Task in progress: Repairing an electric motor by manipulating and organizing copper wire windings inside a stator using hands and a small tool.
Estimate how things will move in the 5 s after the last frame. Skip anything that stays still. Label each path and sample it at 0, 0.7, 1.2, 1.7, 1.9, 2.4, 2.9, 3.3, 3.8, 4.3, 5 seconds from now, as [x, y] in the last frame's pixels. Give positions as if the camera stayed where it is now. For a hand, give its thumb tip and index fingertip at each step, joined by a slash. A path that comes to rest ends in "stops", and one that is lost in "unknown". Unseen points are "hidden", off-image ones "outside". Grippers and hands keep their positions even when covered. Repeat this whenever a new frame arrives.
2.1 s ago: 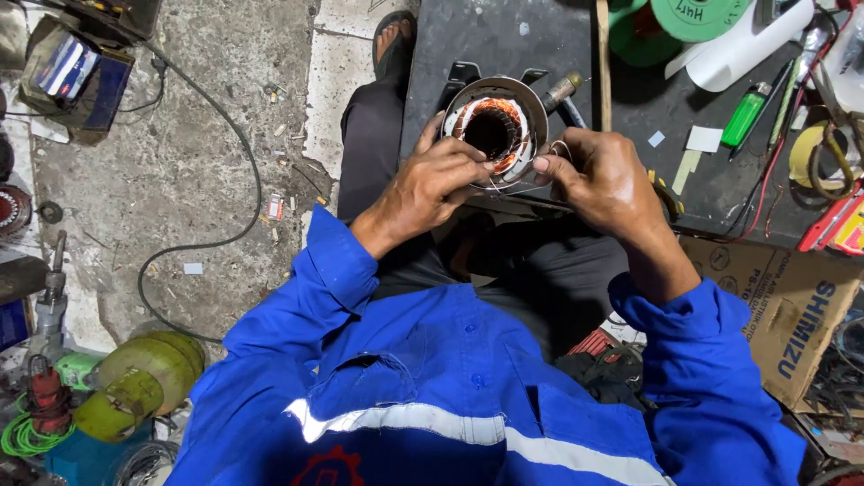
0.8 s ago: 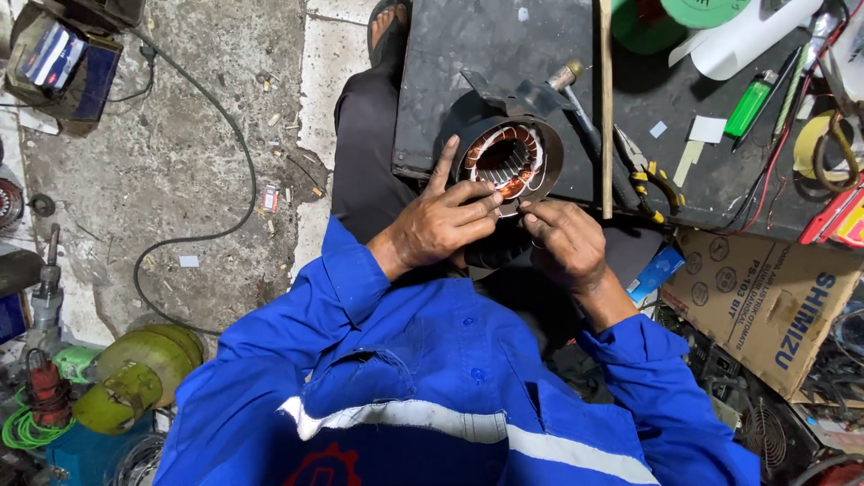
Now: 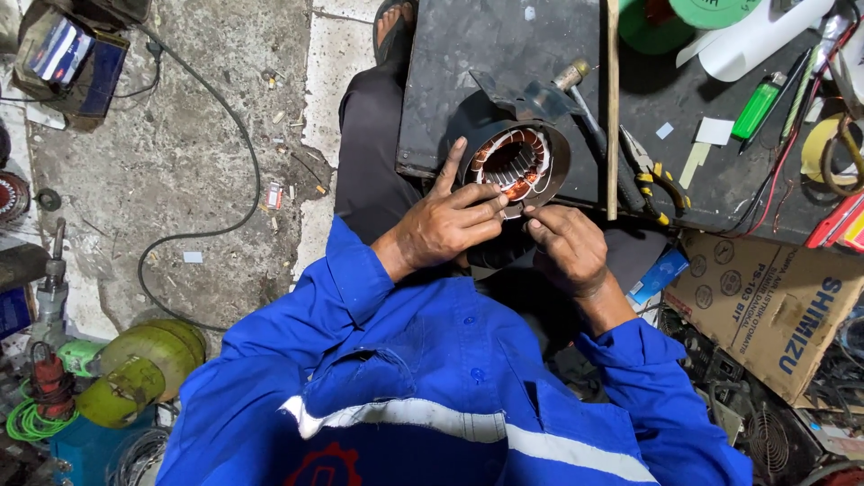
white binding string: [543, 180] [546, 183] [546, 184] [546, 189] [550, 193] [548, 193] [550, 192] [537, 200] [536, 200] [534, 201] [527, 211]
left hand: [503, 217]/[498, 219] [511, 220]/[501, 222] [510, 222]/[503, 222] [514, 225]/[503, 225] [515, 228]/[503, 226] [516, 227]/[504, 228] [518, 227]/[506, 229] [520, 234]/[506, 234] [512, 218]/[502, 215] [512, 225]/[500, 222] [503, 219]/[494, 216]
right hand: [529, 225]/[529, 224] [539, 221]/[538, 222] [532, 219]/[527, 225] [527, 226]/[526, 228] [533, 223]/[529, 228] [530, 232]/[526, 229] [536, 215]/[542, 214] [539, 213]/[540, 216] [534, 200]/[534, 202] [530, 208]/[539, 208] [543, 180]/[533, 157]

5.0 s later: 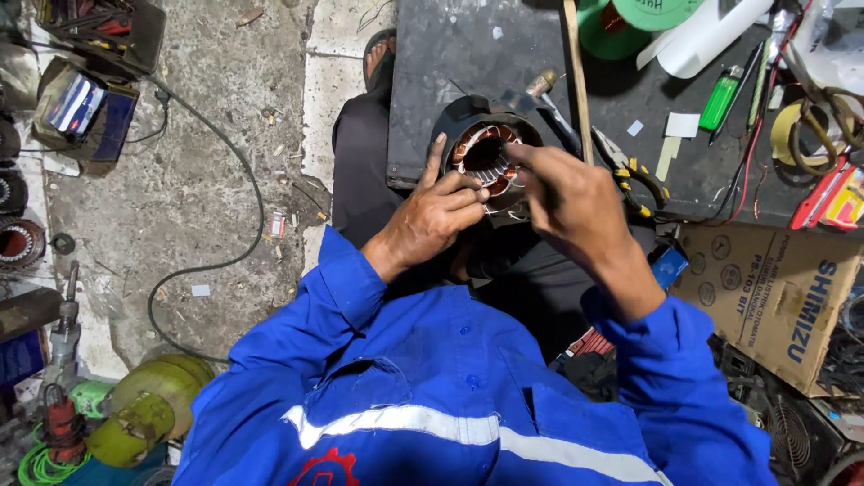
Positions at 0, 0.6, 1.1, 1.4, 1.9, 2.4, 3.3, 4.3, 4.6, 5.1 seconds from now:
motor stator with copper windings: [489, 157] [474, 123] [477, 122] [476, 124] [477, 130] stops
white binding string: [505, 205] [488, 191] [488, 191] [488, 191] [515, 180] [496, 154] [553, 136] [490, 189] [501, 197] [529, 112]
left hand: [484, 215]/[478, 215] [475, 178]/[464, 186] [472, 179]/[461, 185] [470, 177]/[460, 186] [469, 181]/[470, 176] [474, 180]/[469, 175] [459, 166]/[474, 148] [480, 166]/[482, 148] [480, 169]/[482, 153] [515, 129]/[519, 123]
right hand: [518, 175]/[505, 155] [492, 160]/[464, 144] [489, 149]/[458, 137] [488, 139]/[465, 142] outside [511, 144]/[529, 136] [699, 47]/[689, 50] [504, 213]/[518, 224] [516, 225]/[532, 244] [548, 99]/[580, 118]

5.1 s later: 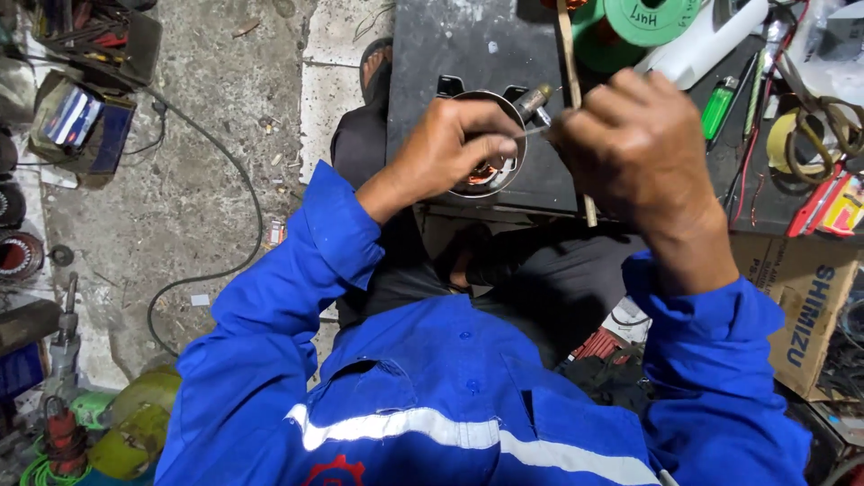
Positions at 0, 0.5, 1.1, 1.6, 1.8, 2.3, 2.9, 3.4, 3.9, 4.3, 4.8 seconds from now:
small black-handled hammer: [544, 116] [544, 116] [563, 136] [600, 134] [637, 141] [592, 200] [539, 211] [540, 213] [526, 160] [541, 164] [547, 202]
long wooden stick: [574, 89] [574, 89] [619, 109] stops
white binding string: [532, 131] [492, 122] [485, 131] [478, 135] stops
left hand: [517, 146]/[521, 140] [501, 75]/[501, 82] [509, 59]/[507, 69] [506, 56]/[505, 64] [504, 55]/[504, 60] [506, 55]/[505, 61] [506, 53]/[501, 64] [504, 55]/[496, 63] [505, 51]/[496, 60] [504, 52]/[501, 60] [508, 52]/[505, 60]
right hand: [550, 116]/[583, 135] [600, 172]/[625, 181] [577, 183]/[598, 169] [624, 191]/[623, 178] [652, 201]/[681, 174] [617, 242]/[620, 208] [588, 242]/[565, 218] [584, 237]/[567, 221] [570, 212]/[560, 179] [579, 214]/[574, 178] [594, 228]/[569, 207]

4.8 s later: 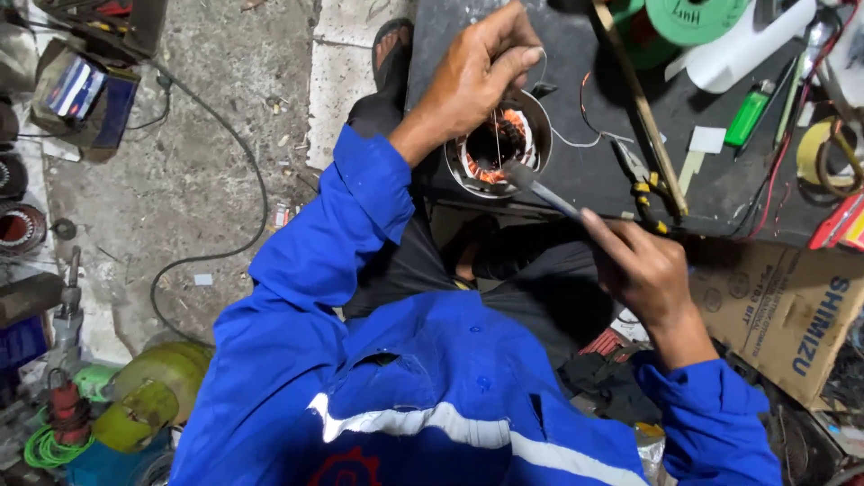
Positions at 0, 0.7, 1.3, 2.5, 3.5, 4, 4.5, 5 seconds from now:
small black-handled hammer: [567, 209] [625, 163] [591, 172] [591, 172] [591, 172] [595, 169] [671, 147] [685, 159]
white binding string: [497, 136] [494, 138] [495, 136] [521, 175] [562, 195] [562, 195] [562, 195] [548, 206]
left hand: [537, 49]/[532, 57] [534, 48]/[532, 57] [535, 51]/[527, 60] [535, 165]/[537, 162] [501, 201]/[506, 180] [501, 204]/[505, 182] [493, 202]/[497, 183] [494, 203]/[497, 182]
right hand: [610, 235]/[586, 213] [627, 206]/[637, 178] [498, 183]/[503, 165] [527, 189]/[518, 190] [576, 231]/[583, 222] [595, 194]/[608, 183] [659, 169]/[673, 158] [581, 113]/[587, 116]

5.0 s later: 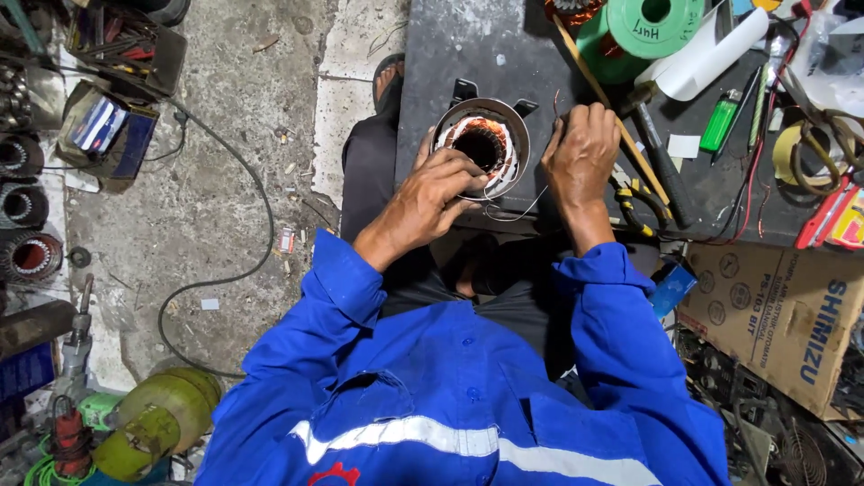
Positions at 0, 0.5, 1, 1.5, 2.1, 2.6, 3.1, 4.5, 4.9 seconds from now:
motor stator with copper windings: [481, 147] [480, 147] [480, 147] [479, 148] [478, 148] [478, 148] [478, 148] [490, 180] [492, 183]
white binding string: [532, 205] [489, 208] [477, 201] [479, 213] [492, 209] [496, 211] [537, 198] [506, 230] [506, 231]
thin copper wire needle: [556, 104] hidden hidden hidden hidden hidden [518, 187] [500, 239] [501, 230]
left hand: [482, 205]/[485, 186] [477, 189]/[480, 185] [481, 182]/[477, 184] [484, 182]/[477, 182] [483, 181]/[477, 181] [489, 188]/[484, 178] [485, 207]/[487, 187] [484, 228]/[502, 224] [486, 232]/[503, 225]
right hand: [564, 124]/[570, 126] [498, 200]/[499, 195] [486, 199]/[485, 195] [487, 206]/[485, 202] [507, 225]/[503, 222] [512, 226]/[505, 227] [542, 172]/[542, 174] [513, 247]/[512, 252] [512, 247]/[514, 257]

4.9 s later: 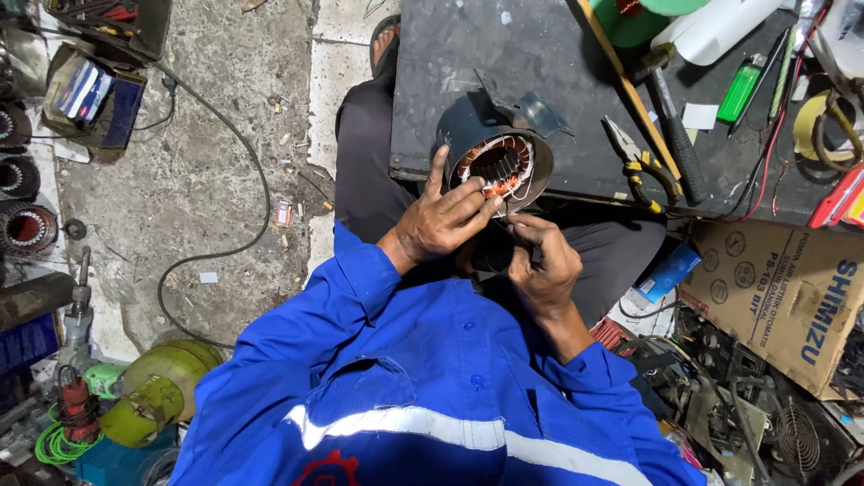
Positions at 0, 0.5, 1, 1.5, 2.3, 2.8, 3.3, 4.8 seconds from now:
motor stator with copper windings: [494, 154] [492, 149] [488, 130] [483, 116] [479, 112] [480, 111] [482, 115] [483, 118]
white binding string: [508, 207] [505, 206] [505, 194] [496, 179] [494, 172] [494, 172] [500, 158] [540, 191]
thin copper wire needle: [503, 205] [505, 193] [506, 180] hidden hidden hidden hidden [499, 181]
left hand: [486, 207]/[504, 200] [485, 201]/[503, 195] [485, 181]/[495, 171] [487, 172]/[489, 158] [486, 171]/[483, 166] [484, 171]/[478, 170] [486, 169]/[489, 161] [479, 147]/[487, 148]
right hand: [514, 223]/[515, 233] [517, 216]/[524, 223] [524, 184]/[526, 187] [513, 160]/[514, 158] [495, 184]/[493, 143] [493, 175]/[491, 143] [512, 187]/[511, 132] [502, 187]/[505, 180]

